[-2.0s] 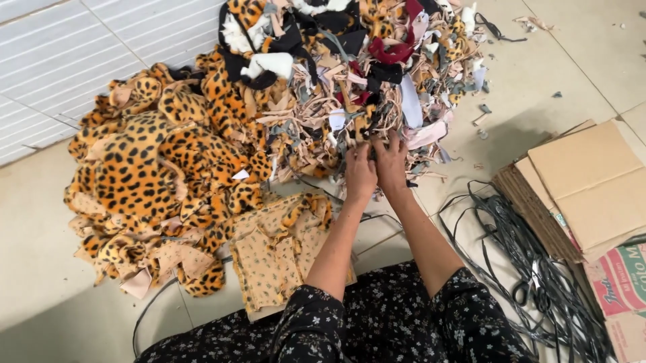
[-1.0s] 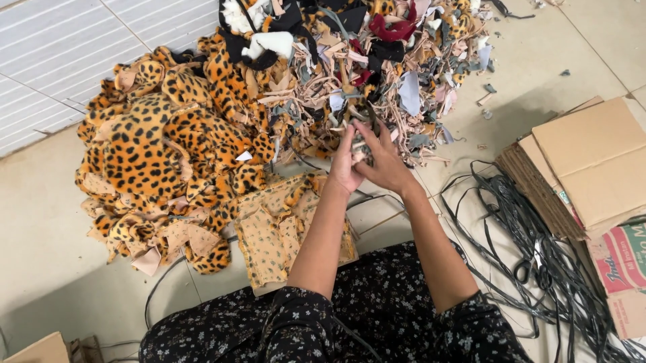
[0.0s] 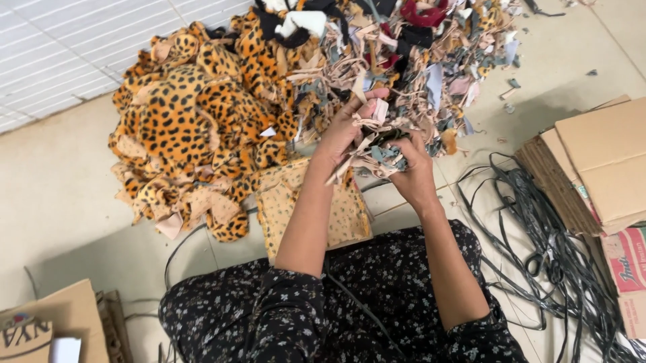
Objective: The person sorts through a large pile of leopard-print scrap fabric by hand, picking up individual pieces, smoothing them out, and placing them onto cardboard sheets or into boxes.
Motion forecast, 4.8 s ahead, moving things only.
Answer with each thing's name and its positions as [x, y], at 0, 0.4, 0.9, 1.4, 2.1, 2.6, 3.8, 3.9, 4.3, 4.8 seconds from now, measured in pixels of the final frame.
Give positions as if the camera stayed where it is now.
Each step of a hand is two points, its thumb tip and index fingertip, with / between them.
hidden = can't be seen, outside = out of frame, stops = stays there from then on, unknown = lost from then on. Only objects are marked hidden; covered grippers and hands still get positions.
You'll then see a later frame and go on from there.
bunch of mixed fabric scraps: [376, 144] [298, 205] [280, 224] [283, 218] [287, 218] [286, 218] [292, 216] [292, 213] [287, 213] [288, 219]
left hand: [373, 105]/[380, 92] [315, 190]/[304, 174] [287, 198]/[262, 188] [287, 223]/[271, 199] [283, 200]/[278, 192] [275, 173]/[280, 167] [291, 192]/[285, 180] [287, 186]/[281, 176] [310, 202]/[288, 181] [286, 200]/[279, 184]
right hand: [373, 159]/[384, 145] [329, 203]/[322, 200] [320, 222]/[307, 194] [306, 188]/[305, 169] [320, 185]/[312, 176] [300, 211]/[293, 189] [309, 194]/[303, 175] [311, 191]/[306, 177] [301, 206]/[289, 188] [302, 210]/[292, 187]

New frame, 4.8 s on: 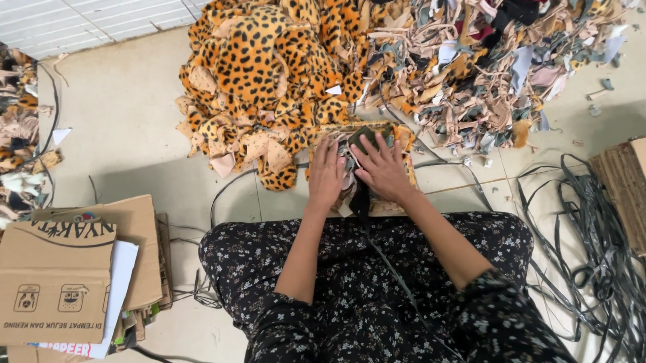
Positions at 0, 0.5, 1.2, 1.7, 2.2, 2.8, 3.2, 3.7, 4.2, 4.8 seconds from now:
bunch of mixed fabric scraps: [358, 167] [353, 169] [339, 150] stops
small leopard-print fabric patch: hidden hidden hidden [351, 83] [351, 84] [366, 85] [378, 129] [366, 168] [365, 169] [369, 177]
left hand: [342, 158]/[337, 141] [326, 178]/[325, 161] [374, 161]/[360, 136] [370, 165]/[352, 140] [362, 138]/[346, 118] [341, 92]/[354, 100] [349, 113]/[366, 112] [348, 162]/[344, 156] [365, 165]/[356, 141] [348, 143]/[336, 128]
right hand: [355, 170]/[350, 146] [340, 200]/[341, 195] [356, 164]/[355, 141] [356, 167]/[352, 144] [356, 99]/[350, 93] [371, 78]/[380, 75] [387, 96]/[389, 84] [392, 150]/[393, 136] [365, 162]/[372, 139] [336, 115]/[341, 102]

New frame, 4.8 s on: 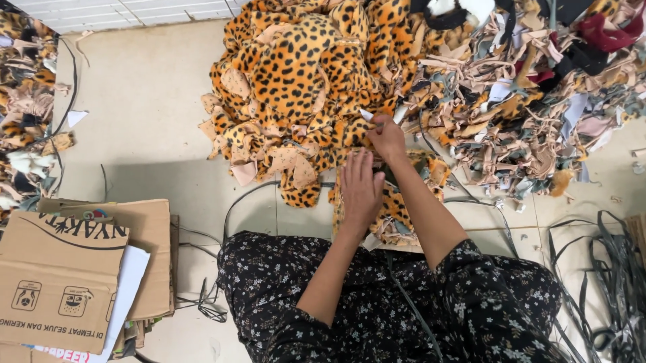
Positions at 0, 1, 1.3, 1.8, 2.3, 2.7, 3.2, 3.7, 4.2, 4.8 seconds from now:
wide leopard-print fabric piece: [365, 131] [398, 161] [410, 165] [404, 155] [405, 174] [402, 171] [397, 175] [395, 172] [393, 169] [401, 177]
left hand: [383, 173]/[371, 153] [379, 152]/[375, 155] [395, 146]/[375, 134] [397, 148]/[395, 120] [381, 144]/[386, 143] [379, 158]/[372, 151] [382, 157]/[373, 147] [392, 178]/[386, 158] [387, 177]/[382, 156] [315, 171]/[303, 161]
right hand: [367, 134]/[374, 121] [411, 155]/[413, 132] [431, 171]/[421, 140] [421, 163]/[416, 156] [421, 168]/[415, 163] [427, 148]/[427, 139] [425, 158]/[430, 135] [393, 178]/[401, 158] [392, 178]/[401, 158] [332, 176]/[326, 172]

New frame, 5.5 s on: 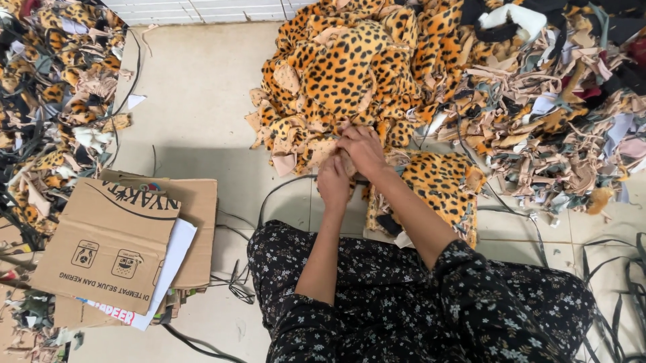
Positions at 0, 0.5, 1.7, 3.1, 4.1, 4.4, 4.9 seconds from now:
long leopard-print fabric strip: [328, 151] [365, 155] [410, 202] [400, 200] [411, 200] stops
tapered leopard-print fabric piece: hidden hidden [343, 180] [343, 180] [343, 173] [344, 167] [410, 183]
left hand: [337, 156]/[341, 160] [354, 124]/[361, 127] [387, 226]/[380, 226] [410, 205]/[399, 182] [345, 185]/[346, 186] [356, 188]/[345, 177] [407, 190]/[425, 164]
right hand: [343, 148]/[341, 149] [386, 134]/[381, 121] [413, 151]/[412, 145] [404, 188]/[407, 164] [354, 181]/[350, 178] [365, 182]/[350, 165] [441, 154]/[403, 162]

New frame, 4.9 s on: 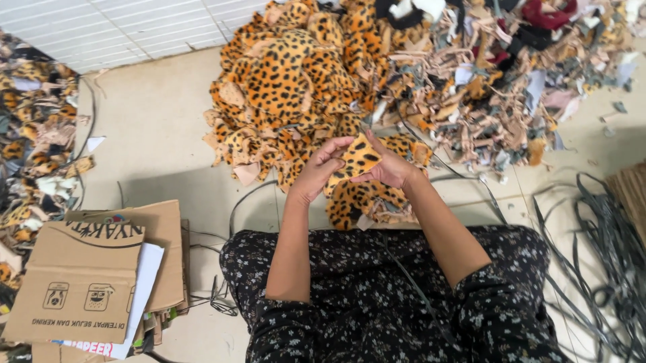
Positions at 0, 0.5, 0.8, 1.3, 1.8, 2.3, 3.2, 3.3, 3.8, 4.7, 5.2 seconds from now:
tapered leopard-print fabric piece: [353, 162] [390, 206] [389, 204] [381, 201] [381, 203] [387, 206] stops
narrow leopard-print fabric strip: hidden hidden hidden hidden hidden [354, 110] [359, 122] [363, 126] [416, 156] [415, 163] [427, 166]
left hand: [344, 166]/[354, 140] [369, 206]/[369, 199] [366, 201]/[362, 194] [382, 186]/[378, 163] [377, 186]/[375, 162] [351, 141]/[341, 126] [331, 118]/[348, 115] [346, 110]/[361, 107] [405, 134]/[401, 128] [396, 129]/[398, 119] [406, 191]/[403, 183]
right hand: [369, 128]/[344, 144] [416, 199]/[419, 190] [416, 205]/[417, 196] [381, 180]/[384, 158] [377, 181]/[379, 159] [356, 116]/[351, 111] [370, 135]/[375, 122] [386, 153]/[378, 144] [441, 182]/[434, 176] [427, 195]/[423, 191] [453, 140]/[443, 136]

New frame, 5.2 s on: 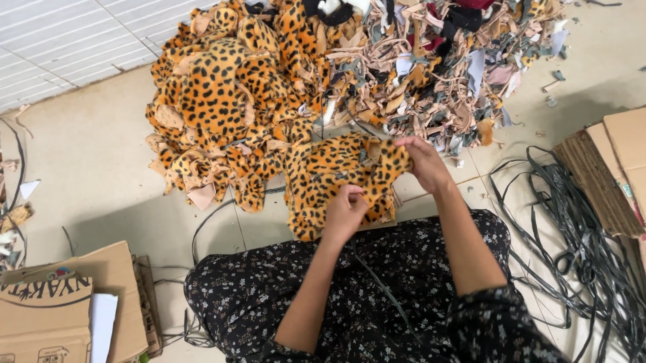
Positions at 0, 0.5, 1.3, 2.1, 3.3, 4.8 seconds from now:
left hand: [367, 202]/[364, 194] [387, 209]/[383, 203] [368, 144]/[363, 130] [376, 156]/[379, 144] [379, 152]/[380, 134] [337, 167]/[330, 148]
right hand: [407, 144]/[397, 140] [370, 147]/[354, 132] [389, 212]/[389, 190] [386, 211]/[382, 209] [384, 172]/[384, 170] [343, 168]/[341, 147]

